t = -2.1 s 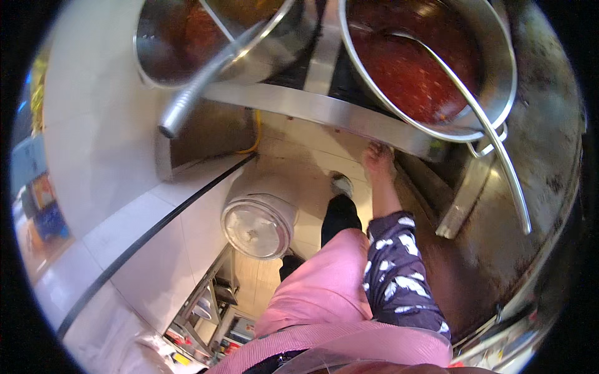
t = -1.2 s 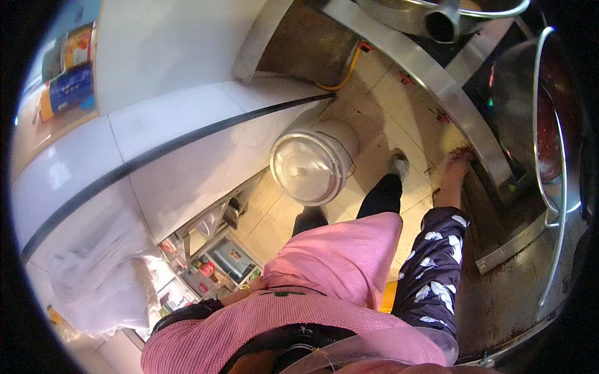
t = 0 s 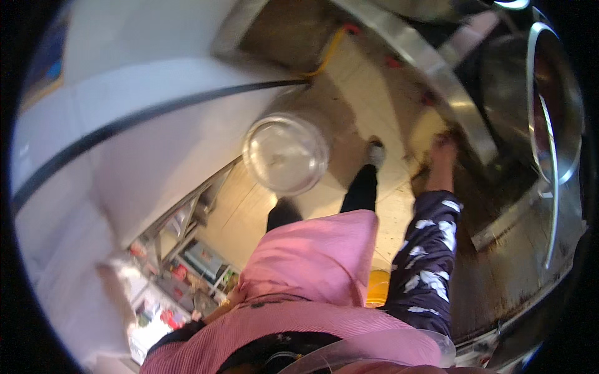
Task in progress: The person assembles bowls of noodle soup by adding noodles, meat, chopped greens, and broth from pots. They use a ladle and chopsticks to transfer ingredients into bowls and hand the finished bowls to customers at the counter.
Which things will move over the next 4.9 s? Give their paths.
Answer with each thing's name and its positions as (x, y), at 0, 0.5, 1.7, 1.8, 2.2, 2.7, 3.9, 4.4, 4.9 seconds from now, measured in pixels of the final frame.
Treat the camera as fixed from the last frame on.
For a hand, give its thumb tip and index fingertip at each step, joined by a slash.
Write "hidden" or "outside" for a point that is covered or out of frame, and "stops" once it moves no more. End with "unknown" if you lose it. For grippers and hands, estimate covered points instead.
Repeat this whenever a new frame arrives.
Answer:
steel pan of meat with black handles: hidden hidden (212, 170) (213, 166) (230, 185) (265, 204) (279, 243) (275, 255) (276, 258)
left hand: (247, 287)/(246, 281) (253, 263)/(252, 257) (211, 165)/(223, 166) (213, 162)/(221, 161) (228, 187)/(230, 183) (280, 227)/(278, 220) (254, 261)/(253, 245) (246, 259)/(247, 240) (239, 263)/(241, 242)
right hand: (442, 138)/(440, 137) (351, 156)/(351, 158) (254, 228)/(267, 223) (250, 226)/(264, 220) (263, 227)/(276, 216) (275, 238)/(283, 231) (316, 255)/(329, 256) (310, 278)/(317, 277) (321, 280)/(320, 271)

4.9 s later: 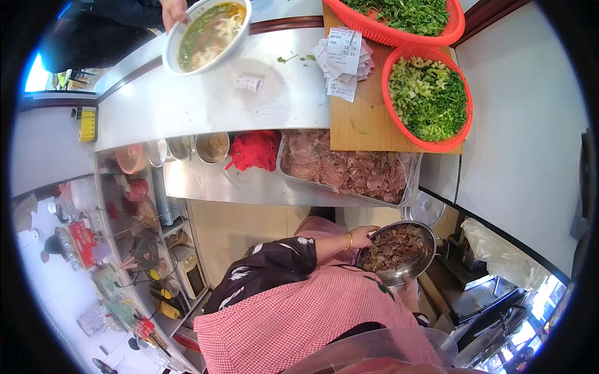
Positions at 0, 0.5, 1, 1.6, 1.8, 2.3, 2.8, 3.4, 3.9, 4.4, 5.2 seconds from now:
steel pan of meat with black handles: (398, 253) (399, 253) (399, 254) (392, 253) (390, 254) (390, 254) (402, 255) (434, 289) (435, 329) (440, 326) (443, 336)
long steel ladle with dark scoop: hidden hidden hidden hidden hidden hidden hidden (483, 339) (467, 344) (490, 324) (458, 352)
white paper order slip: (343, 50) (343, 50) (375, 42) (375, 52) (376, 51) (374, 60) (355, 54) hidden hidden hidden hidden
left hand: (371, 244)/(379, 229) (338, 86)/(324, 74) (381, 74)/(374, 58) (382, 81)/(382, 62) (381, 79)/(381, 61) (380, 77)/(377, 60) (405, 254)/(414, 248) (400, 287)/(410, 275) (401, 338)/(418, 324) (403, 348)/(419, 328) (411, 347)/(413, 342)
right hand: (403, 278)/(403, 273) (412, 278)/(412, 276) (414, 282)/(415, 279) (407, 281)/(407, 278) (404, 282)/(404, 282) (403, 284)/(404, 285) (404, 287)/(404, 284) (414, 308)/(412, 309) (438, 357)/(440, 353) (469, 346)/(477, 340) (444, 365)/(445, 364)

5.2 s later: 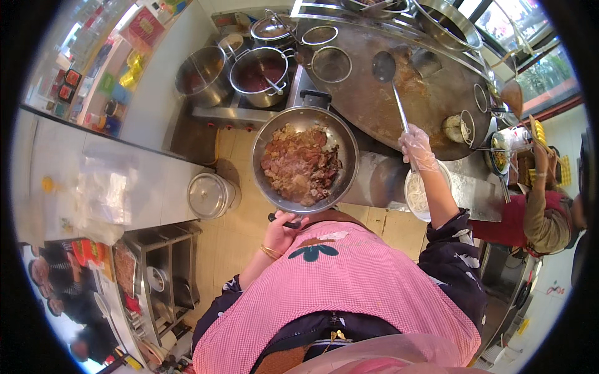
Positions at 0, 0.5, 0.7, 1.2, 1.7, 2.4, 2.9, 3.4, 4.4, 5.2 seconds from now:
steel pan of meat with black handles: (305, 160) (304, 160) (302, 162) (301, 162) (300, 163) (289, 146) (262, 134) (272, 137) (270, 130) (274, 131)
long steel ladle with dark scoop: (399, 106) (374, 147) (353, 157) (361, 169) (345, 194) (362, 173) (374, 97) (368, 106) (302, 174) (364, 133)
left hand: (291, 215)/(291, 210) (286, 214)/(286, 203) (280, 211)/(282, 197) (269, 205)/(272, 193) (272, 208)/(275, 196) (262, 201)/(260, 191) (236, 185)/(235, 173) (234, 179)/(238, 167) (255, 182)/(243, 181) (239, 179)/(240, 167)
right hand: (402, 134)/(402, 134) (412, 206)/(402, 193) (394, 202)/(389, 183) (407, 208)/(402, 189) (387, 232)/(378, 228) (408, 209)/(393, 211) (404, 131)/(393, 130) (378, 155)/(385, 134) (353, 224)/(342, 224) (406, 195)/(395, 194)

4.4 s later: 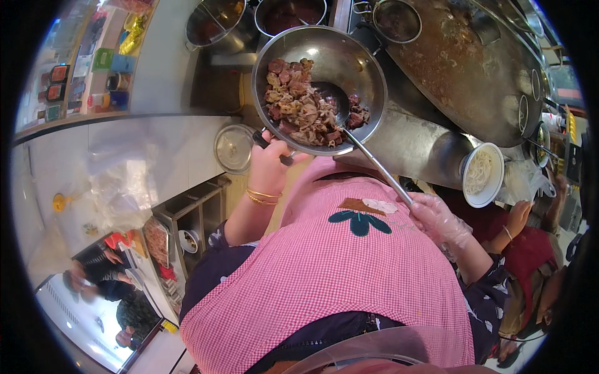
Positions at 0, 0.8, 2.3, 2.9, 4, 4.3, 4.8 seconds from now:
steel pan of meat with black handles: (319, 90) (322, 90) (311, 95) (310, 97) (276, 1) outside (223, 33)
long steel ladle with dark scoop: (365, 151) (436, 109) outside outside hidden hidden hidden
white and blue bowl of noodles: (482, 175) (482, 175) hidden hidden outside outside outside
left hand: (304, 154)/(290, 152) (283, 148)/(283, 133) (286, 158)/(286, 137) (286, 155)/(286, 139) (308, 22)/(298, 24) outside (241, 27)/(236, 35)
right hand: (410, 206)/(397, 202) (466, 184)/(453, 176) (409, 15)/(404, 1) (408, 18)/(400, 9) outside outside outside

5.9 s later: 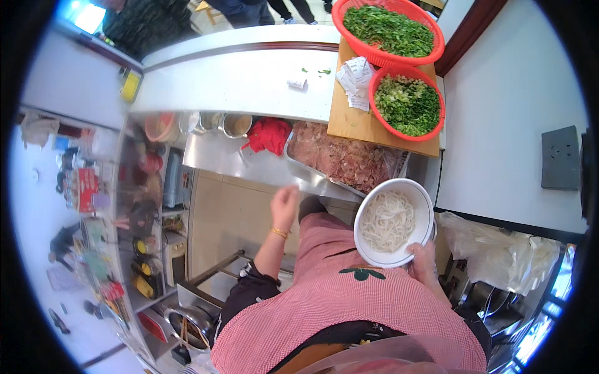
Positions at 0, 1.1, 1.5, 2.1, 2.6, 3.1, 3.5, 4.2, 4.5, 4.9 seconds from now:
white and blue bowl of noodles: (393, 223) (368, 195) (318, 170) (279, 159) (289, 146) (307, 136) (336, 123) (339, 115) (341, 109) (335, 117)
white paper order slip: (358, 74) (357, 65) (348, 53) stops
pinch of chopped scallions: hidden hidden hidden hidden hidden (423, 118) (354, 107) (343, 115) (341, 109) (335, 117)
pinch of chopped scallions: hidden hidden hidden hidden hidden hidden hidden (408, 92) (345, 92) (338, 116)
left hand: (294, 191)/(296, 188) (352, 65)/(357, 56) (289, 162)/(303, 146) (243, 154)/(259, 143) (247, 138)/(268, 128) (269, 126)/(290, 115) (303, 114)/(316, 101) (307, 106)/(320, 95) (309, 103)/(323, 91) (298, 116)/(310, 103)
right hand: (411, 248)/(406, 229) (364, 223)/(368, 212) (337, 194)/(341, 185) (392, 156)/(394, 154) (419, 103)/(425, 102) (422, 124)/(425, 119) (359, 112)/(363, 100) (405, 92)/(411, 94) (351, 88)/(356, 88) (385, 60)/(389, 57)

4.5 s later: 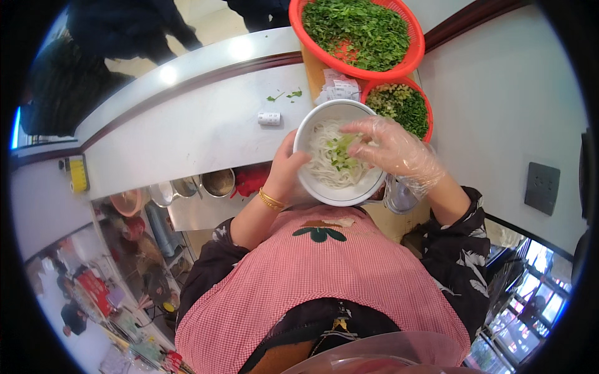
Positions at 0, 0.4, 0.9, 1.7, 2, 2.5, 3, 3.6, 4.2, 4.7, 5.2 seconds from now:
white and blue bowl of noodles: (342, 152) (337, 162) (334, 159) (228, 237) (217, 251) (212, 246) (208, 232) (209, 226) (303, 233) (324, 220) (336, 241)
pinch of chopped scallions: (342, 152) (337, 162) (333, 160) (233, 237) (220, 249) (215, 244) (212, 231) (214, 226) (308, 236) (325, 226) (338, 245)
pinch of chopped scallions: (349, 142) (340, 160) (336, 158) hidden hidden hidden hidden hidden hidden hidden hidden
pinch of chopped cilantro: hidden (352, 49) (373, 29) (234, 232) (222, 245) (216, 240) (214, 227) (216, 222) (313, 237) (329, 227) (343, 247)
small metal seasoning spoon: hidden hidden hidden (173, 203) (196, 180) (195, 184) hidden hidden hidden hidden hidden
small metal seasoning spoon: hidden hidden hidden hidden hidden hidden (232, 187) (222, 208) hidden hidden hidden
left hand: (307, 156)/(311, 131) (301, 175)/(302, 148) (297, 175)/(298, 148) (206, 259)/(207, 237) (201, 272)/(201, 253) (196, 265)/(195, 245) (191, 251)/(190, 232) (191, 244)/(188, 227) (270, 229)/(287, 215) (305, 205)/(317, 196) (310, 225)/(333, 205)
right hand: (357, 142)/(356, 132) (357, 63)/(359, 56) (377, 27)/(371, 27) (208, 195)/(210, 191) (209, 181)/(216, 174) (210, 179)/(214, 178) (245, 192)/(245, 186) (244, 218)/(235, 208) (363, 254)/(360, 249) (381, 233)/(375, 236) (434, 261)/(435, 260)

